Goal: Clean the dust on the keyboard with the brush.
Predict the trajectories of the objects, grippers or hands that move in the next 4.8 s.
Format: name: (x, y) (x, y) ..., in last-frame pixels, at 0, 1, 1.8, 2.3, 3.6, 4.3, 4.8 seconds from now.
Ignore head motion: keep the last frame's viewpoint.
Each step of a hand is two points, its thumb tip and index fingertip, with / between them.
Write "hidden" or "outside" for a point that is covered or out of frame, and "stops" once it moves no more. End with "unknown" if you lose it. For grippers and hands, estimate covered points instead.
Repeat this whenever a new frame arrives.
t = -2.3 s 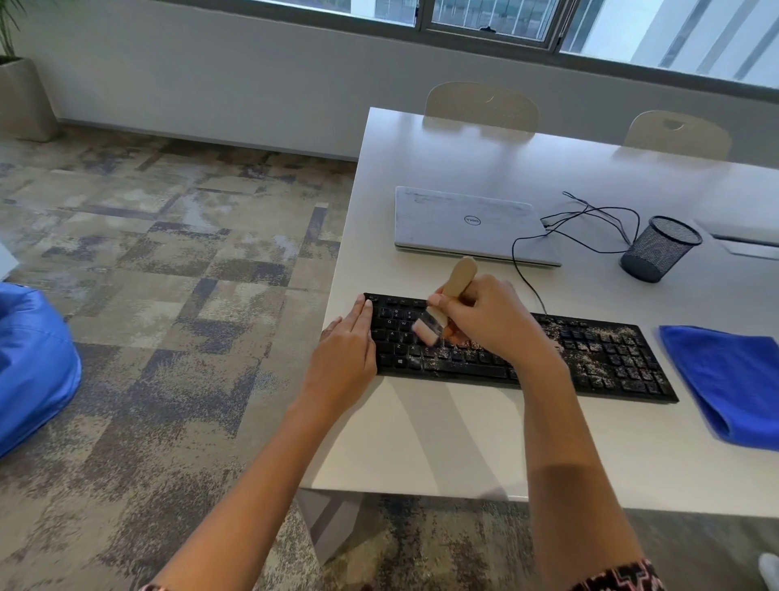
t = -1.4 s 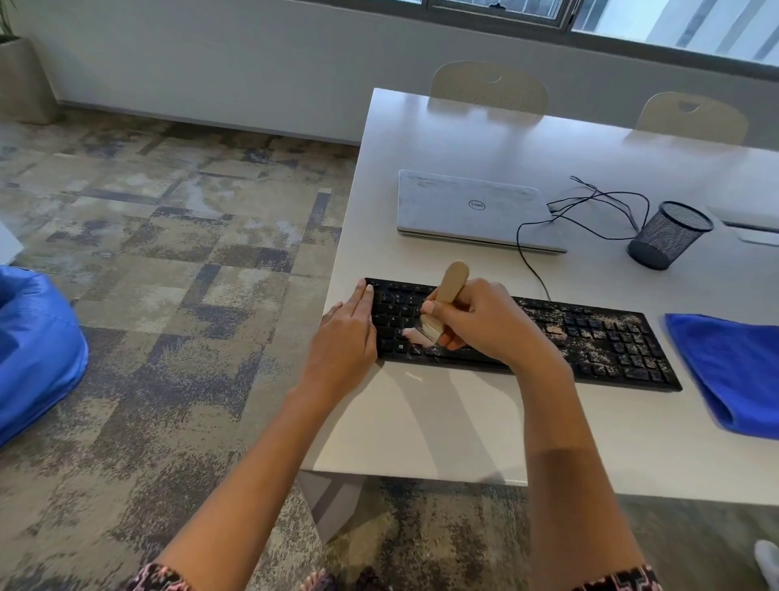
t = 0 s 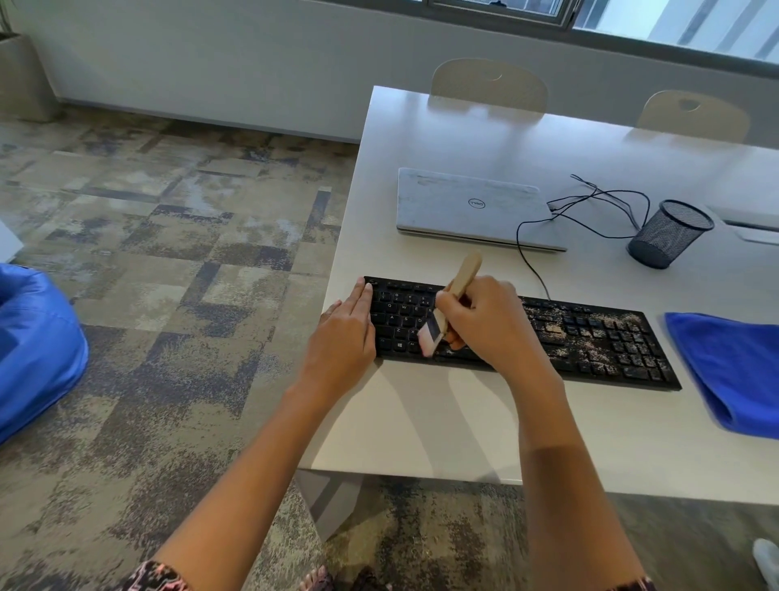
small wooden-handled paintbrush: (447, 305) (432, 310) (433, 312) (435, 300) (449, 292) (438, 298) (439, 293)
right hand: (441, 292)/(444, 320) (423, 295)/(433, 328) (423, 308)/(439, 332) (426, 291)/(427, 314) (438, 285)/(436, 296) (426, 288)/(429, 315) (427, 281)/(426, 306)

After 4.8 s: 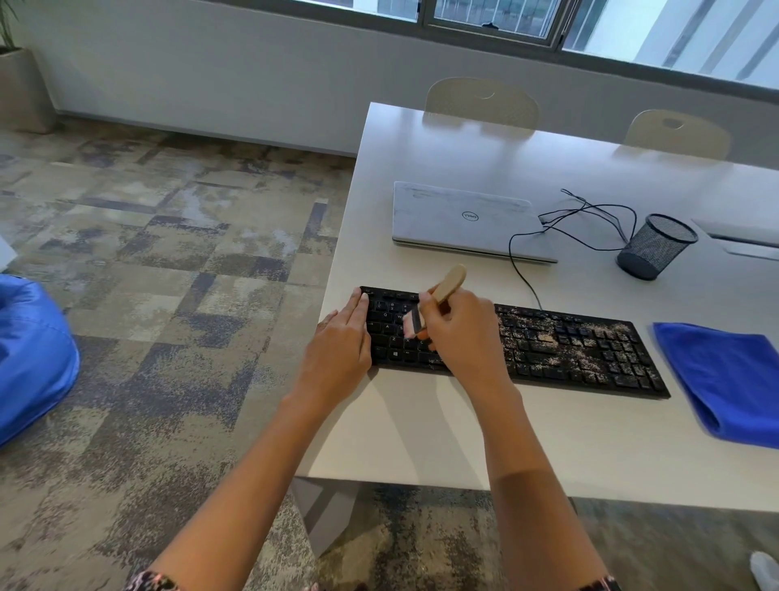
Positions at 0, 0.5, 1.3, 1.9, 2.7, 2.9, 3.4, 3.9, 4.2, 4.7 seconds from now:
small wooden-handled paintbrush: (433, 302) (425, 302) (441, 307) (435, 300) (416, 278) (434, 285) (415, 287) (442, 279) (428, 283) (404, 275)
right hand: (422, 290)/(422, 315) (416, 286)/(417, 306) (431, 297)/(433, 317) (425, 293)/(427, 312) (404, 279)/(396, 279) (426, 285)/(418, 286) (402, 280)/(400, 290) (427, 277)/(430, 277) (421, 274)/(423, 271) (402, 263)/(400, 269)

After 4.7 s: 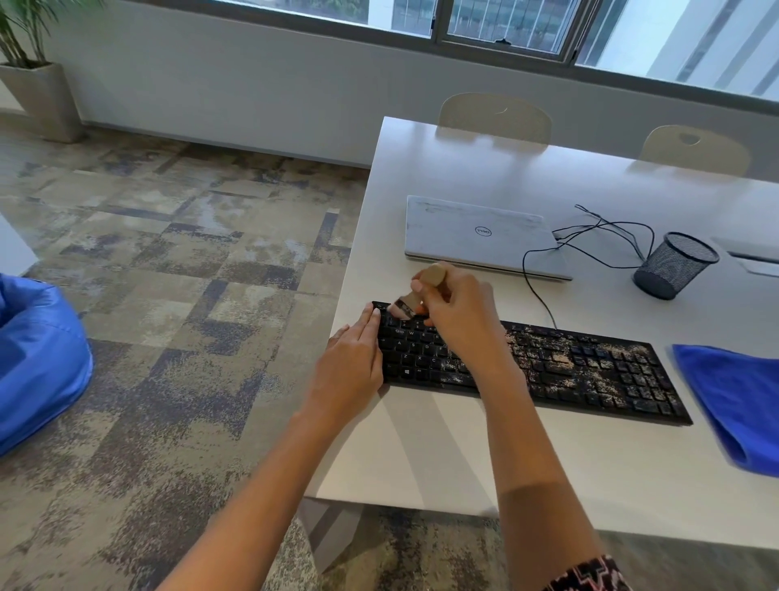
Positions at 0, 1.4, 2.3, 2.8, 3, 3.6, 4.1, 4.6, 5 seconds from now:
small wooden-handled paintbrush: (417, 292) (426, 298) (442, 297) (460, 294) (486, 301) (484, 283) (472, 289) (472, 296) (463, 298)
left hand: (375, 342)/(375, 308) (386, 340)/(382, 310) (402, 347)/(382, 306) (403, 348)/(384, 309) (406, 345)/(386, 307) (415, 339)/(397, 306) stops
right hand: (416, 281)/(413, 287) (423, 279)/(420, 293) (442, 285)/(438, 289) (465, 281)/(460, 289) (486, 279)/(483, 294) (481, 266)/(477, 279) (474, 272)/(474, 294) (474, 274)/(473, 300) (464, 277)/(464, 301)

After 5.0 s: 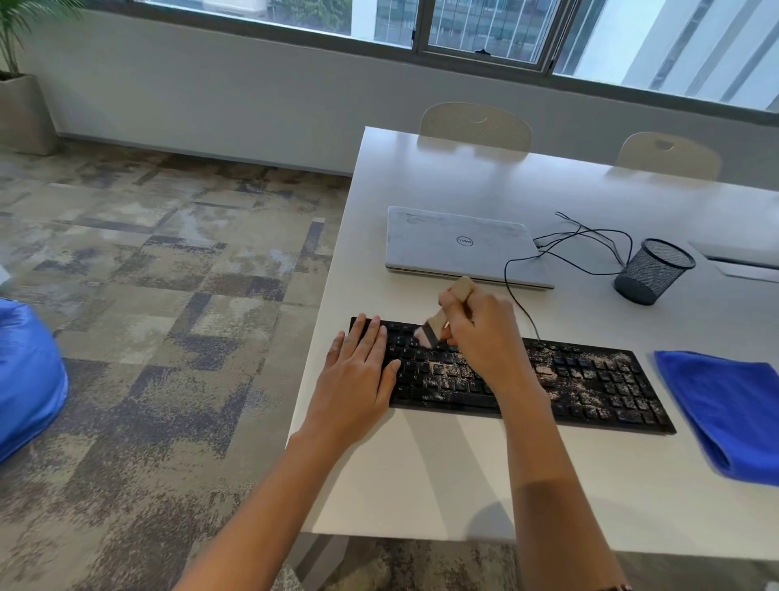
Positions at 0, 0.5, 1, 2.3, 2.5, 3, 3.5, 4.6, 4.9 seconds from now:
small wooden-handled paintbrush: (443, 313) (475, 301) (471, 299) (458, 300) (478, 304) (507, 305) (493, 313) (474, 309) (474, 303)
right hand: (443, 292)/(444, 316) (472, 288)/(467, 292) (465, 295)/(459, 299) (454, 291)/(446, 291) (472, 293)/(467, 297) (506, 297)/(497, 298) (490, 299)/(484, 306) (471, 294)/(466, 302) (469, 292)/(465, 300)

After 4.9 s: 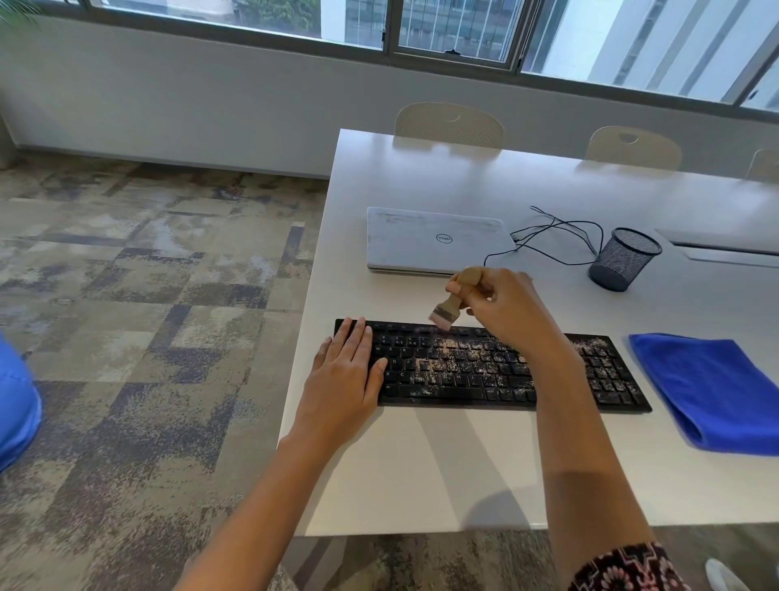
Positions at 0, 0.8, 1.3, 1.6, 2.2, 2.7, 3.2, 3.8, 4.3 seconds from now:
small wooden-handled paintbrush: (455, 299) (437, 296) (442, 311) (438, 297) (457, 317) (465, 318) (475, 307) (488, 315) (491, 312)
right hand: (449, 288)/(446, 296) (430, 286)/(427, 292) (433, 298)/(433, 306) (433, 285)/(431, 299) (450, 304)/(448, 313) (462, 300)/(457, 307) (472, 294)/(468, 302) (487, 301)/(481, 307) (489, 306)/(481, 310)

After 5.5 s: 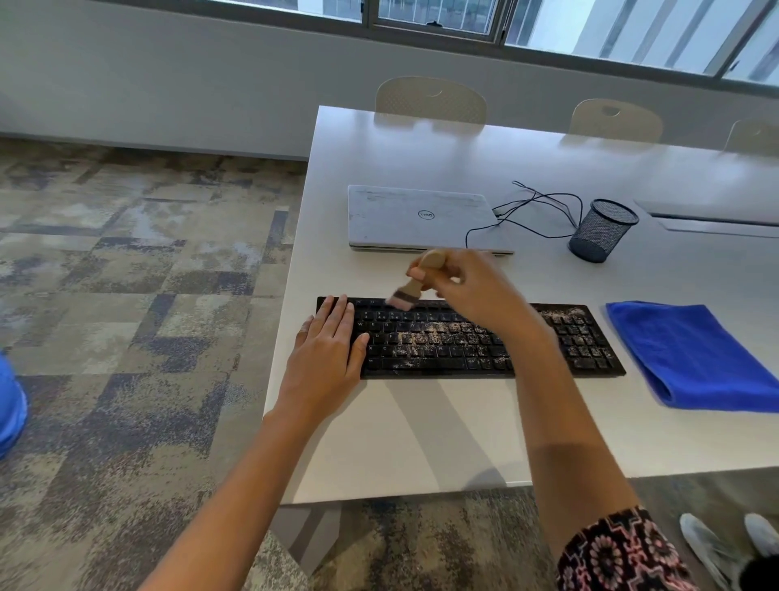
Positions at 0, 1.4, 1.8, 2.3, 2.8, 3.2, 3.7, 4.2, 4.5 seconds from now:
small wooden-handled paintbrush: (416, 281) (434, 280) (429, 291) (452, 305) (432, 309) (451, 293) (498, 280) (490, 284) (479, 296)
right hand: (414, 274)/(407, 277) (430, 257)/(430, 272) (425, 271)/(422, 281) (455, 297)/(446, 299) (440, 303)/(433, 309) (453, 286)/(443, 291) (499, 266)/(493, 272) (490, 266)/(486, 277) (479, 278)/(478, 291)

